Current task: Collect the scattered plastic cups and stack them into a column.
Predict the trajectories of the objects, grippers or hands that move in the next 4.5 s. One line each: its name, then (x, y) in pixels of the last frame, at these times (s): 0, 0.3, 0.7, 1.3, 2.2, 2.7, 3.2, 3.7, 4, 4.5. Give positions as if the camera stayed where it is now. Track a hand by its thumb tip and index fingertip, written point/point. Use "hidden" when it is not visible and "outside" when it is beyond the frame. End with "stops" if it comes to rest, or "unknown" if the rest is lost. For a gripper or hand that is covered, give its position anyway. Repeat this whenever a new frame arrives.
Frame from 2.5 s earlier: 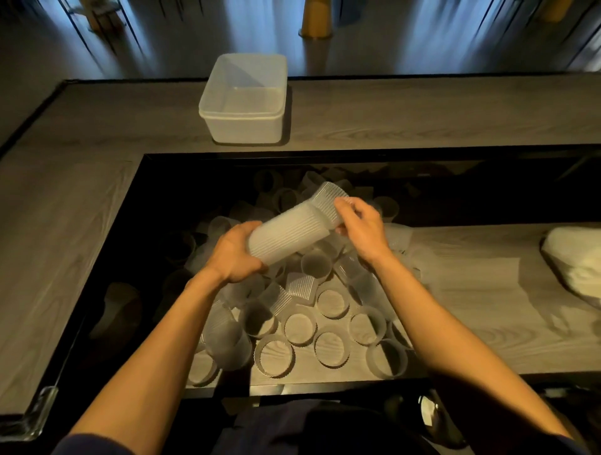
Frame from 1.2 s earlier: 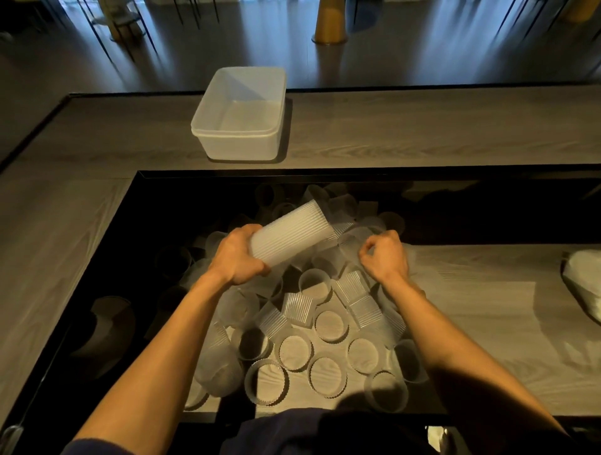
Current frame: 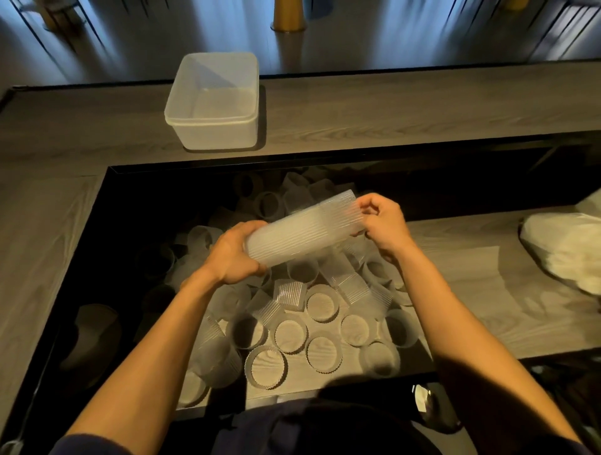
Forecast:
tall stack of ribbed plastic cups: (296, 234) (296, 237) (297, 233) (243, 207) (242, 223) (225, 222) (211, 236) (219, 234) (228, 235) (207, 241)
clear ribbed plastic cup: hidden hidden hidden (315, 242) (284, 190) hidden hidden hidden hidden hidden
clear ribbed plastic cup: hidden hidden hidden hidden hidden hidden (271, 238) (284, 210) (265, 195) hidden
left hand: (265, 270)/(266, 225) (269, 272)/(272, 227) (271, 269)/(270, 223) (231, 252)/(213, 211) (220, 262)/(207, 219) (208, 267)/(190, 225) (196, 281)/(177, 242) (202, 278)/(185, 238) (209, 280)/(193, 238) (190, 290)/(169, 248)
right hand: (354, 218)/(351, 210) (362, 228)/(357, 220) (340, 215)/(338, 212) (323, 225)/(317, 224) (300, 189)/(295, 173) (278, 206)/(270, 191) (287, 260)/(259, 227) (301, 206)/(298, 204) (279, 197)/(270, 190) (265, 213)/(253, 205)

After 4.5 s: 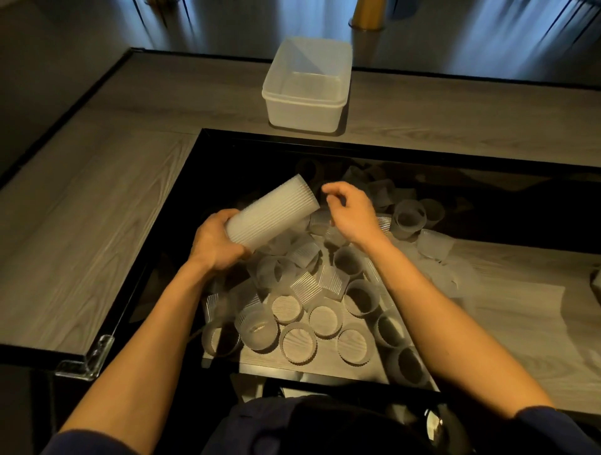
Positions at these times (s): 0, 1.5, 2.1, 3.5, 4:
tall stack of ribbed plastic cups: (272, 213) (296, 226) (298, 226) (338, 225) (348, 223)
clear ribbed plastic cup: (332, 281) (332, 281) (331, 282) (388, 208) hidden
left hand: (250, 254)/(238, 213) (269, 264)/(264, 222) (269, 263)/(260, 221) (302, 257)/(299, 213) (312, 254)/(310, 210)
right hand: (333, 198)/(322, 188) (354, 203)/(348, 201) (331, 279)/(335, 263) (403, 208)/(397, 196) (418, 286)/(415, 283)

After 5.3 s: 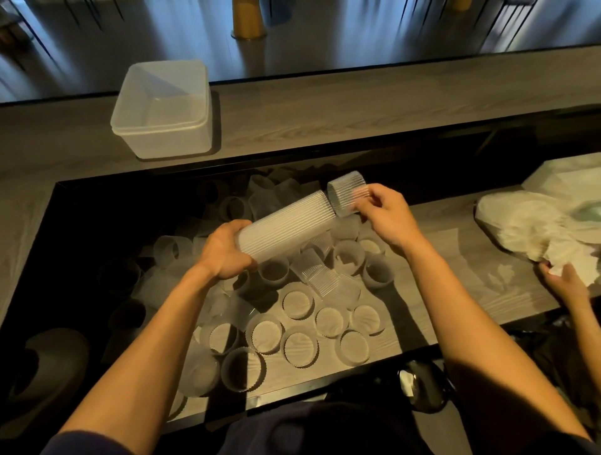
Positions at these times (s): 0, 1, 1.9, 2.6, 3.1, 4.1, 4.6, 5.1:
tall stack of ribbed plastic cups: (285, 228) (299, 236) (309, 239) (305, 237) (309, 244) (313, 256) (310, 260) (292, 241)
clear ribbed plastic cup: (377, 272) (375, 279) (366, 218) hidden hidden hidden hidden hidden
clear ribbed plastic cup: (369, 317) (369, 317) (369, 317) (367, 320) (386, 282) hidden hidden hidden
clear ribbed plastic cup: (352, 347) (352, 347) (352, 347) (352, 347) (352, 347) (352, 347) (357, 341) (375, 252)
left hand: (256, 266)/(249, 225) (266, 274)/(261, 232) (274, 278)/(271, 235) (269, 274)/(268, 232) (271, 278)/(272, 237) (267, 282)/(275, 239) (265, 289)/(273, 244) (250, 279)/(254, 235)
right hand: (357, 202)/(351, 194) (382, 293)/(371, 293) (374, 226)/(367, 207) (386, 312)/(383, 310) (410, 259)/(402, 253) (384, 277)/(374, 281) (369, 333)/(369, 335) (357, 257)/(373, 261)

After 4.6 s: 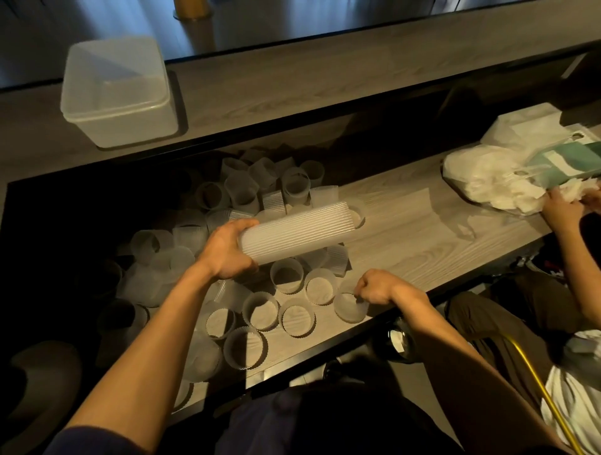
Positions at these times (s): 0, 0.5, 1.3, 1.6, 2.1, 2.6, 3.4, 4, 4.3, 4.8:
tall stack of ribbed plastic cups: (296, 233) (276, 216) (261, 219) (261, 216) (256, 226) (240, 154) outside outside outside (67, 7)
clear ribbed plastic cup: (350, 304) (358, 214) (325, 192) hidden hidden hidden hidden hidden hidden hidden
left hand: (256, 267)/(257, 222) (240, 258)/(237, 215) (219, 259)/(213, 212) (221, 258)/(211, 213) (219, 269)/(207, 223) (234, 226)/(211, 186) (136, 43)/outside (92, 25)/outside (99, 48)/(55, 4) (106, 66)/(66, 24)
right hand: (360, 294)/(360, 297) (342, 220)/(357, 224) (317, 206)/(304, 174) (306, 172)/(304, 155) (320, 250)/(317, 242) (260, 191)/(266, 156) outside outside outside (67, 20)/outside

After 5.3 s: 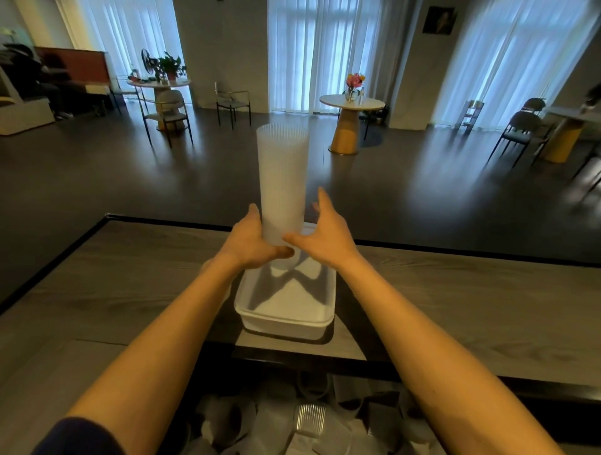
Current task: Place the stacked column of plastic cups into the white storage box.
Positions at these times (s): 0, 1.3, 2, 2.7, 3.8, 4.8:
left hand: (293, 249)/(267, 211) outside outside/(222, 448) outside outside outside
right hand: (285, 235)/(317, 191) outside outside/(260, 453) outside outside outside

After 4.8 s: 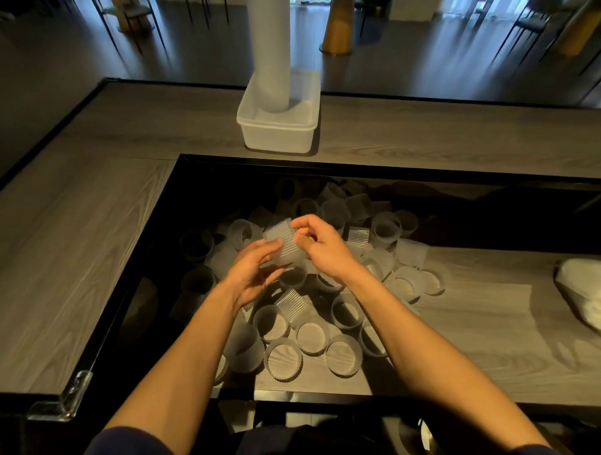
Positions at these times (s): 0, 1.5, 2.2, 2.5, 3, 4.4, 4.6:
short stack of ribbed plastic cups: (273, 248) (233, 253) (220, 282) (239, 285) (243, 280) (267, 280) (267, 279)
clear ribbed plastic cup: (292, 306) (271, 277) (268, 271) (251, 265) hidden hidden hidden
clear ribbed plastic cup: (270, 323) (270, 323) (270, 323) (270, 323) (270, 323) (276, 272) hidden
left hand: (283, 242)/(280, 241) (244, 264)/(223, 241) (232, 293)/(207, 268) (248, 303)/(237, 268) (254, 294)/(232, 260) (272, 302)/(262, 259) (272, 301)/(261, 260)
right hand: (297, 235)/(291, 226) (271, 287)/(273, 283) (279, 270)/(273, 276) (260, 262)/(259, 268) (275, 283)/(267, 282) (313, 281)/(308, 283) (321, 324)/(315, 330)

